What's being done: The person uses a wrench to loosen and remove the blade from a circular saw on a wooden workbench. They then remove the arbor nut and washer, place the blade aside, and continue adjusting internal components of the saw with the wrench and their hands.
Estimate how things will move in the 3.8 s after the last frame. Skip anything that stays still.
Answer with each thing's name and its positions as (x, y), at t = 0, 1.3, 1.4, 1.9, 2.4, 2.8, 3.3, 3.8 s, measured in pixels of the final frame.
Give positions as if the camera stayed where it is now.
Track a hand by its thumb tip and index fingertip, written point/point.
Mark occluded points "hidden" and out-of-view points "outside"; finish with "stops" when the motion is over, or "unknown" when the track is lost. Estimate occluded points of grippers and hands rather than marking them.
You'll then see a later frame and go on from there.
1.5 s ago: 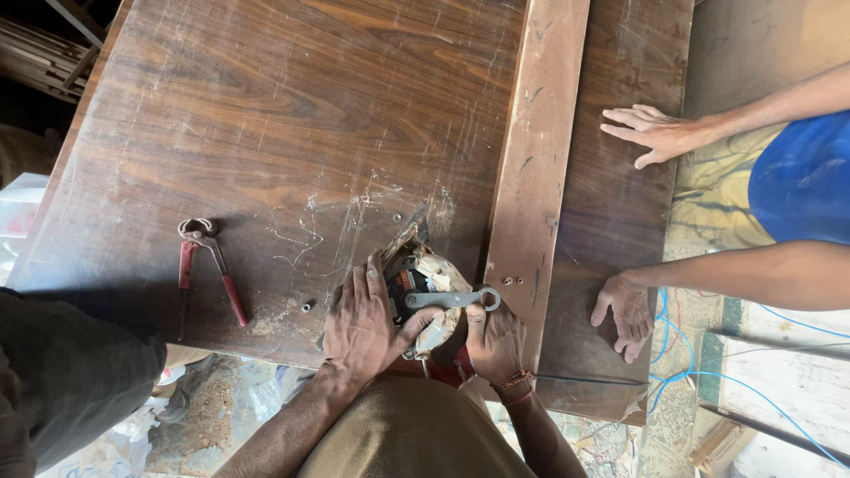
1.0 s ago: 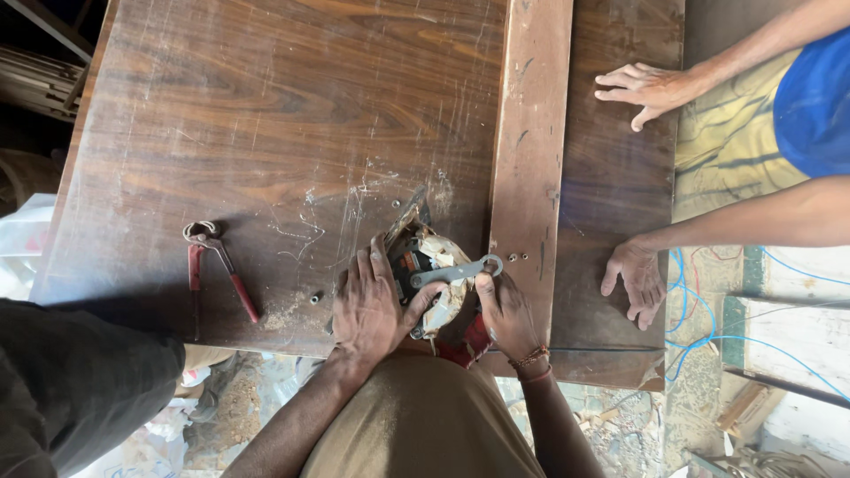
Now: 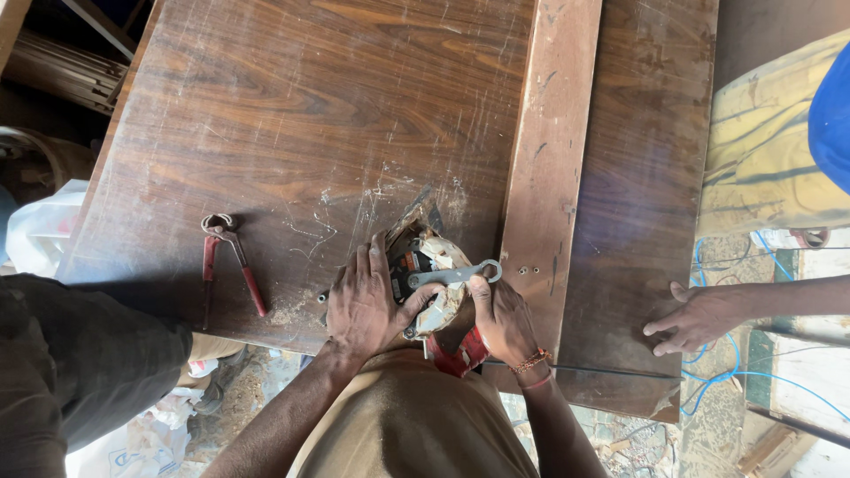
flat silver wrench: (454, 275) (455, 272) (453, 274) (461, 276) (463, 283) (466, 286) (461, 299) (443, 315)
left hand: (439, 293)/(374, 234) (413, 356)/(396, 256) (413, 345)/(398, 264) (419, 341)/(390, 291) (398, 312)/(394, 298) (401, 318)/(393, 292) (394, 300)/(395, 284) (388, 290)/(387, 275)
right hand: (477, 281)/(476, 283) (499, 268)/(487, 283) (493, 266)/(484, 280) (501, 265)/(485, 285) (499, 282)/(484, 301) (498, 284)/(482, 303) (489, 311)/(475, 320) (461, 341)/(447, 342)

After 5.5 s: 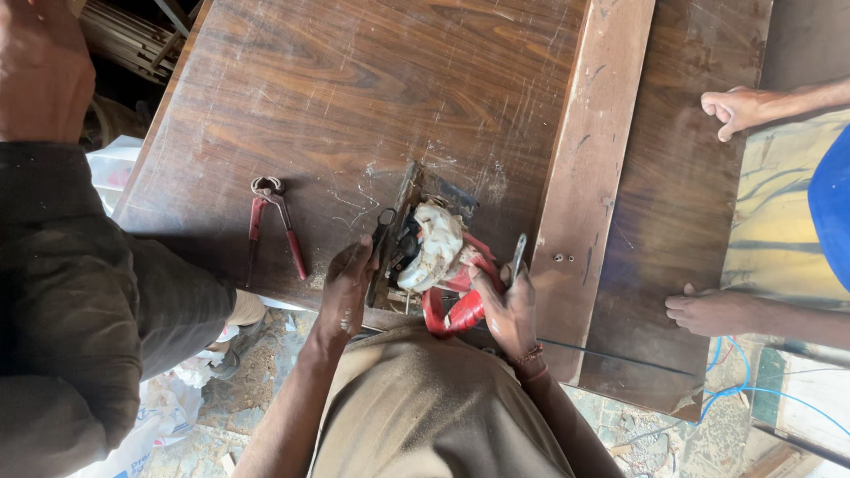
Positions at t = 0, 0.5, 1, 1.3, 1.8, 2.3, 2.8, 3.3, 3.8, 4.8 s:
red circular saw: (433, 252) (424, 249) (425, 254) (425, 254) (425, 254) (432, 250) (415, 230) (428, 227) (429, 232) (430, 240)
flat silver wrench: (518, 258) (468, 236) (518, 259) (513, 291) (520, 271) (509, 242) stops
small black ring wrench: (381, 231) (324, 251) (346, 268) (326, 253) (338, 226) (339, 215) stops
left hand: (367, 243)/(371, 271) (324, 273)/(348, 266) (356, 293)/(356, 290) (346, 261)/(345, 262) (333, 241)/(329, 227) (346, 250)/(342, 246) (363, 275)/(364, 276) (435, 298)/(434, 290) (422, 294)/(431, 283) (395, 282)/(367, 257)
right hand: (477, 269)/(498, 278) (438, 259)/(469, 256) (509, 264)/(496, 276) (510, 315)/(504, 304) (522, 293)/(522, 275) (485, 295)/(484, 279) (444, 174)/(430, 187) (442, 150)/(432, 184) (440, 150)/(435, 175) (436, 190)/(430, 199)

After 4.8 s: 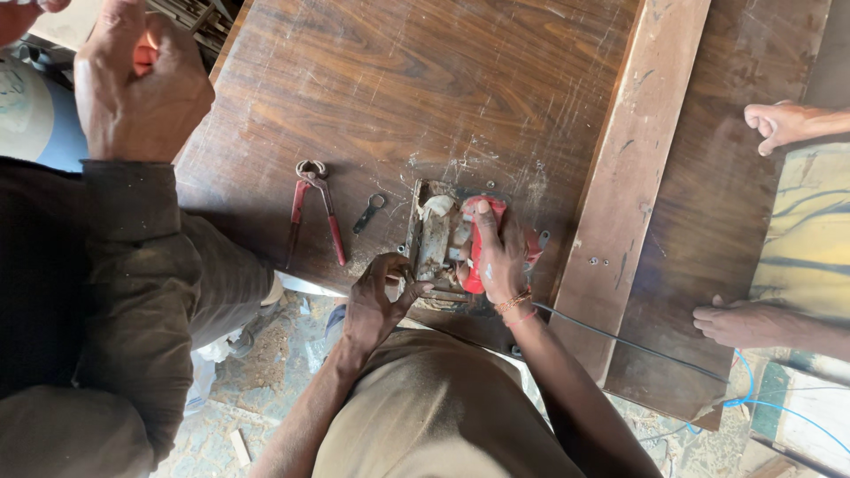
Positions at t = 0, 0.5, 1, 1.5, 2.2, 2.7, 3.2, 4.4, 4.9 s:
left hand: (428, 290)/(400, 261) (415, 276)/(409, 266) (425, 284)/(410, 273) (429, 285)/(408, 284) (427, 287)/(409, 282) (427, 284)/(418, 268) (405, 294)/(433, 276) (435, 318)/(435, 299) (442, 294)/(431, 283)
right hand: (484, 205)/(472, 210) (481, 241)/(476, 237) (482, 236)/(474, 228) (487, 222)/(479, 220) (485, 224)/(479, 233) (486, 227)/(480, 233) (486, 226)/(479, 235) (485, 227)/(473, 224) (473, 224)/(458, 229)

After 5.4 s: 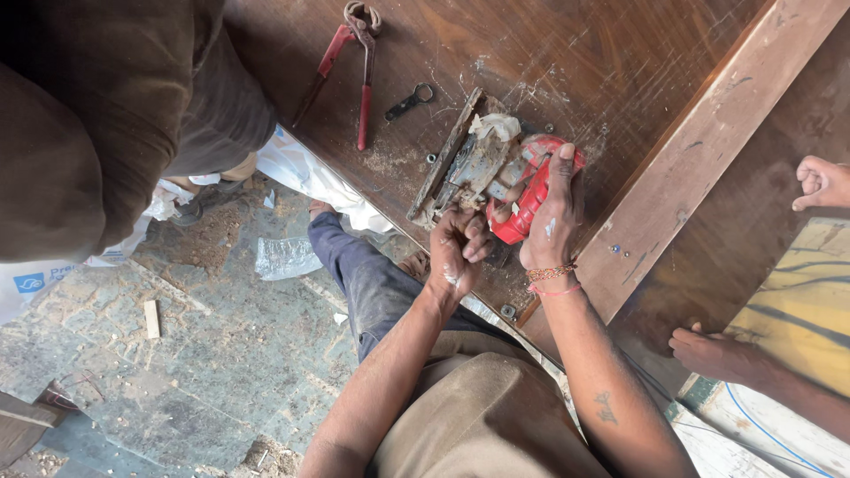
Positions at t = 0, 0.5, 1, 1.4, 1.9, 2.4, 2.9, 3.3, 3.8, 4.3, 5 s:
red circular saw: (498, 175) (499, 173) (495, 170) (498, 167) (501, 167) (510, 154) (516, 146) (529, 151) (562, 162) (575, 215) (600, 197)
left hand: (467, 213)/(463, 209) (470, 212)/(470, 215) (480, 200)/(491, 205) (481, 204)/(488, 199) (468, 215)/(464, 193) (465, 199)/(466, 193) (492, 249)/(494, 245) (474, 206)/(439, 163) (491, 148)/(486, 122) (623, 185)/(679, 170) (560, 234)/(618, 233)
right hand: (575, 148)/(541, 151) (576, 146)/(542, 155) (573, 148)/(543, 149) (576, 143)/(545, 145) (579, 140)/(546, 145) (611, 94)/(561, 124) (614, 71)/(570, 110) (620, 92)/(577, 119) (689, 122)/(645, 142) (612, 244)/(607, 239) (601, 274)/(570, 264)

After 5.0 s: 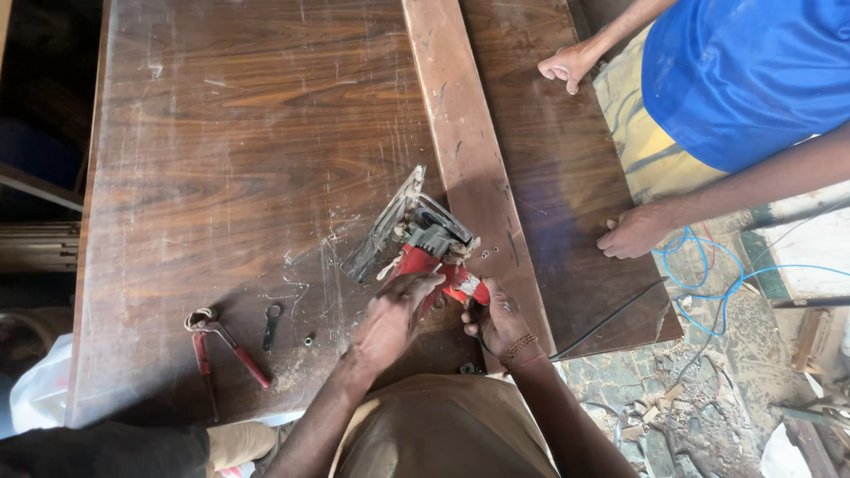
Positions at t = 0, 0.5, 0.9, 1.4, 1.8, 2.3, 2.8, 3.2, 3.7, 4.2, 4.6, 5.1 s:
red circular saw: (422, 252) (423, 255) (426, 256) (445, 253) (437, 254) (434, 260) (446, 270) (455, 272) (469, 262) (482, 256) stops
left hand: (415, 308)/(437, 274) (413, 234)/(415, 235) (425, 237)/(420, 236) (437, 242)/(426, 237) (440, 252)/(427, 251) (441, 249)/(415, 247) (444, 259)/(428, 251) (440, 257)/(422, 251) (436, 270)/(440, 254) (466, 283)/(459, 254) (473, 279)/(459, 248) (465, 265)/(456, 254)
right hand: (490, 274)/(472, 287) (492, 291)/(478, 297) (495, 293)/(484, 293) (497, 285)/(484, 291) (504, 279)/(491, 284) (502, 281)/(491, 286) (505, 282)/(496, 292) (502, 279)/(494, 287) stops

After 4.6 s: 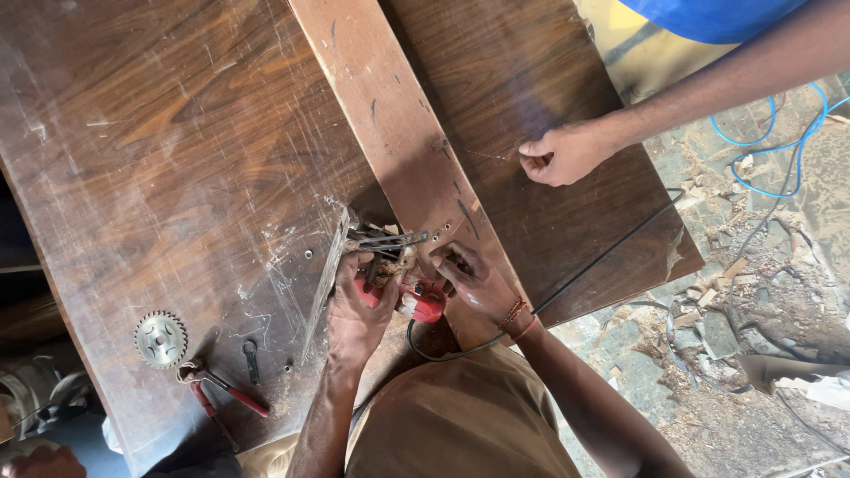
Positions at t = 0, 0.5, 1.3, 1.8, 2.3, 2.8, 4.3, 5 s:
red circular saw: (377, 272) (375, 275) (317, 308) (333, 287) (315, 286) (303, 301) (332, 288) (332, 288)
flat silver wrench: hidden hidden hidden hidden hidden hidden (351, 366) (354, 312)
small black ring wrench: (251, 361) (251, 361) (251, 361) (251, 361) (251, 361) (251, 361) (268, 339) (224, 352)
left hand: (395, 281)/(363, 256) (379, 271)/(367, 261) (252, 275)/(241, 282) (273, 227)/(267, 236) (260, 363)/(251, 351) (270, 373)/(255, 356) (281, 334)/(274, 323) (248, 352)/(246, 322)
right hand: (437, 263)/(433, 262) (441, 256)/(440, 258) (393, 260)/(401, 231) (366, 313)/(368, 289) (369, 311)/(368, 299) (384, 351)/(369, 331) (359, 392)/(363, 389) (375, 336)/(375, 337)

